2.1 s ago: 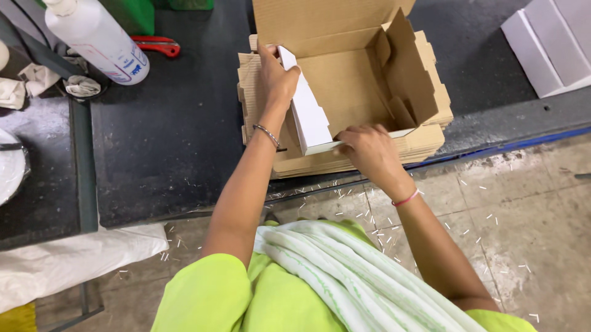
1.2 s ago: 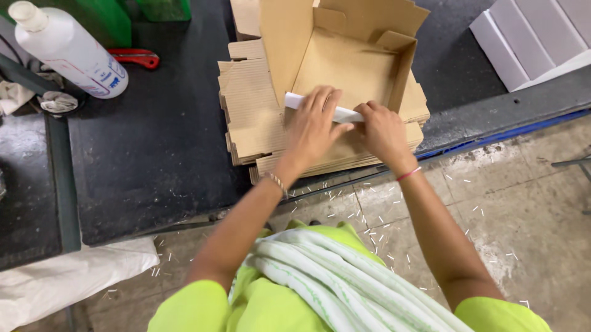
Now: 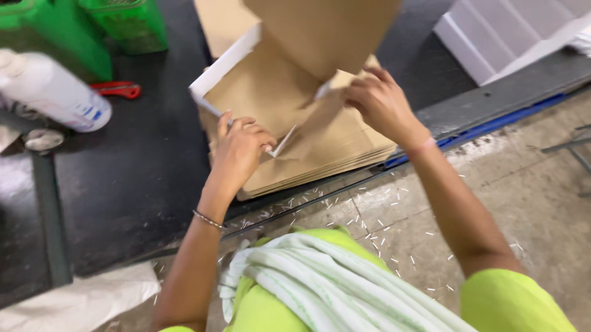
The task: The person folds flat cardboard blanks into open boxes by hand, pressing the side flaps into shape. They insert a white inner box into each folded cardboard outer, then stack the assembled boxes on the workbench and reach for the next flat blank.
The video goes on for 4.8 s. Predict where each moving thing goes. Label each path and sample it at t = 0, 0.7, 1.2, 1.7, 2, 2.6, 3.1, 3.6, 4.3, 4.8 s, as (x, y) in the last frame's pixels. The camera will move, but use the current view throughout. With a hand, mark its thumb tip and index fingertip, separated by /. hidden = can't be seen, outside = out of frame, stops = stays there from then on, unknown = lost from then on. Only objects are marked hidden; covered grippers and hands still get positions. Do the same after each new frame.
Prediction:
white and brown cardboard box: (272, 88) (279, 96) (275, 91) (271, 91) (273, 89) (290, 105) (280, 100) stops
plastic-wrapped round white light: outside outside outside outside outside outside outside outside outside (73, 209)
left hand: (270, 149)/(273, 145) (310, 162)/(292, 152) (280, 134)/(269, 110) (297, 134)/(289, 133) (301, 132)/(290, 134) (362, 148)/(346, 110) (263, 147)/(247, 123) outside outside outside
right hand: (348, 101)/(347, 99) (354, 120)/(332, 116) (330, 98)/(310, 84) (314, 130)/(305, 109) (311, 133)/(312, 114) (345, 76)/(345, 53) (300, 123)/(299, 115) (50, 289)/(30, 276) (4, 212)/(29, 205) (119, 187)/(128, 173)

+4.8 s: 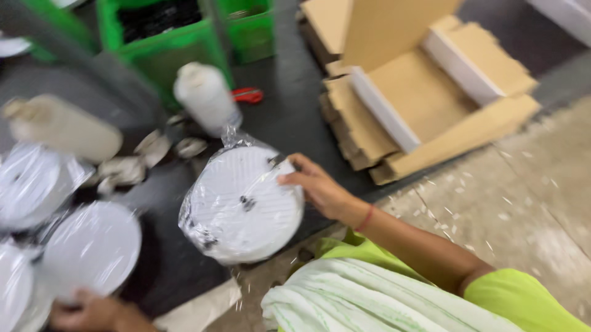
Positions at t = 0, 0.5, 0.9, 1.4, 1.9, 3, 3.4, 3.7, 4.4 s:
white and brown cardboard box: (416, 88) (416, 88) (416, 88) (405, 66) (420, 94) (435, 16) (426, 15) (424, 13) (440, 5)
plastic-wrapped round white light: (245, 203) (453, 57) (414, 98) (414, 98) hidden hidden hidden hidden hidden
plastic-wrapped round white light: (92, 249) (97, 249) (160, 223) stops
left hand: (76, 284)/(39, 297) (105, 272)/(76, 300) (331, 89)/(281, 78) (342, 19)/outside (373, 111)/(384, 95) (384, 17)/outside outside outside outside
right hand: (282, 179)/(279, 168) (487, 19)/(484, 14) outside outside (487, 65)/(466, 56) outside outside outside outside

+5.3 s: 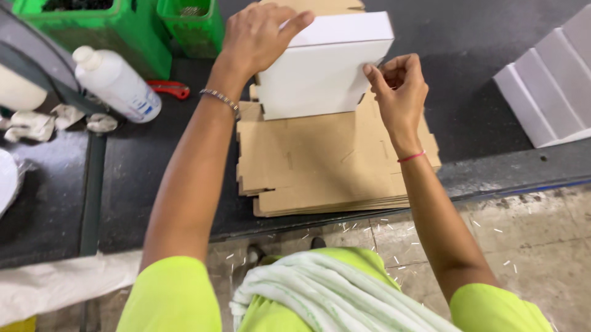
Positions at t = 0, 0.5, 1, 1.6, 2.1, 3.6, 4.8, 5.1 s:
white and brown cardboard box: (319, 69) (318, 74) (327, 100) (338, 134) (490, 130) (512, 105) hidden hidden
right hand: (371, 63)/(390, 70) (368, 158)/(366, 148) (360, 192)/(347, 178) (381, 156)/(377, 146) (540, 163)/(519, 160) (468, 134)/(491, 114) (399, 140)/(419, 124) (393, 142)/(378, 132)

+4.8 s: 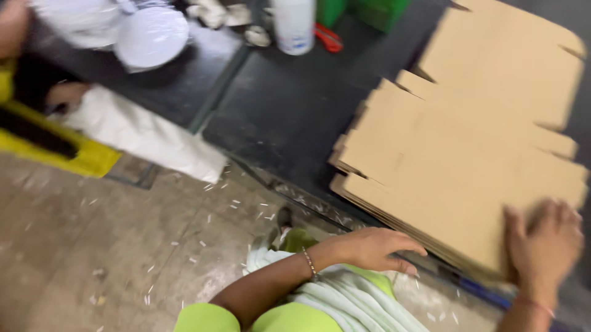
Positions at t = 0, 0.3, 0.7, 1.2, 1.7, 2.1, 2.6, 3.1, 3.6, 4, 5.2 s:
plastic-wrapped round white light: (152, 39) (152, 39) (152, 39) (152, 39) (152, 39) (171, 43) (170, 48) (191, 67) (320, 101) stops
stack of plastic-wrapped round white lights: (81, 18) (81, 18) (81, 18) (81, 18) (81, 18) (81, 18) (84, 1) (94, 18) (150, 45) (174, 55) (249, 60)
left hand: (412, 274)/(422, 253) (337, 206)/(345, 193) (225, 117)/(232, 111) (181, 116)/(189, 114) (130, 104)/(130, 101) (81, 28)/(85, 48) (81, 17)/(87, 21) (81, 35)/(99, 29) (135, 62)/(145, 50) (160, 68)/(170, 57) (230, 61)/(225, 49)
right hand: (511, 214)/(548, 213) (515, 214)/(502, 193) (320, 151)/(321, 133) (243, 147)/(241, 133) (202, 107)/(200, 102) (212, 54)/(223, 57) (196, 62)/(216, 61) (222, 89)/(234, 94) (329, 139)/(335, 134) (237, 89)/(244, 91) (277, 127)/(294, 124)

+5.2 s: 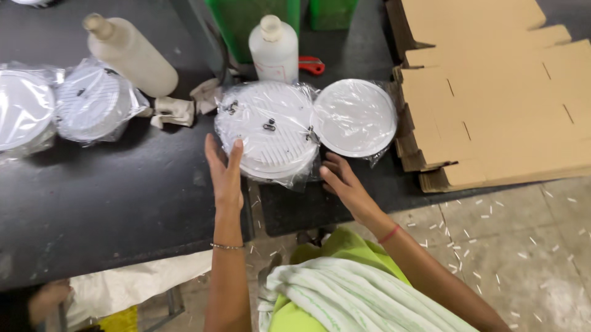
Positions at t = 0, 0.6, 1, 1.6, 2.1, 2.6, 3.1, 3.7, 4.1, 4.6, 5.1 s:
white and brown cardboard box: (503, 97) (503, 97) (503, 97) (503, 97) (487, 104) (491, 93) (482, 101) (473, 104) (463, 108) (473, 106) (473, 109)
left hand: (240, 144)/(213, 136) (242, 180)/(208, 173) (391, 186)/(362, 176) (412, 151)/(382, 142) (416, 150)/(391, 138) (431, 147)/(427, 135) (499, 152)/(481, 122) (436, 60)/(416, 63) (442, 83)/(431, 62) (451, 64)/(441, 61) (433, 51)/(426, 56)
right hand: (328, 171)/(328, 157) (392, 270)/(374, 250) outside outside (589, 113)/outside (590, 123)/(585, 113) (490, 145)/(506, 112) (539, 46)/(524, 56) (504, 78)/(525, 50) (507, 64)/(504, 62) (566, 19)/(523, 51)

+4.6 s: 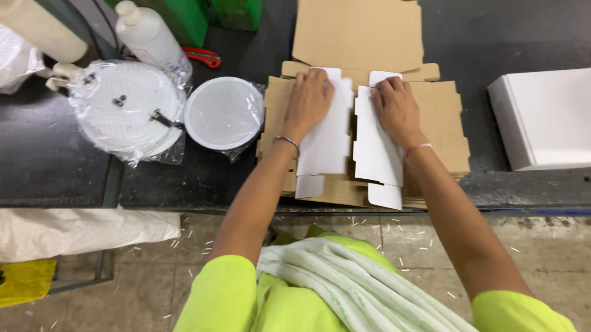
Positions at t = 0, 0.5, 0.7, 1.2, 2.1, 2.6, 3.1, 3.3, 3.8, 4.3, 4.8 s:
white and brown cardboard box: (353, 124) (351, 127) (354, 127) (368, 125) (370, 125) (353, 127) (351, 123) (358, 118) (363, 120) (361, 122) (367, 119)
left hand: (328, 80)/(324, 75) (309, 64)/(309, 68) (272, 87)/(279, 84) (333, 224)/(324, 190) (336, 180)/(331, 146) (282, 151)/(275, 155) (298, 168)/(290, 161) (268, 125)/(275, 114) (307, 34)/(331, 51) (293, 59)/(304, 68) (326, 87)/(314, 78)
right hand: (375, 89)/(379, 87) (424, 55)/(398, 80) (454, 85)/(433, 84) (362, 216)/(367, 203) (332, 238)/(328, 193) (336, 236)/(333, 192) (365, 200)/(357, 183) (370, 178)/(366, 172) (372, 179)/(366, 169) (368, 177)/(363, 168) (347, 180)/(333, 168)

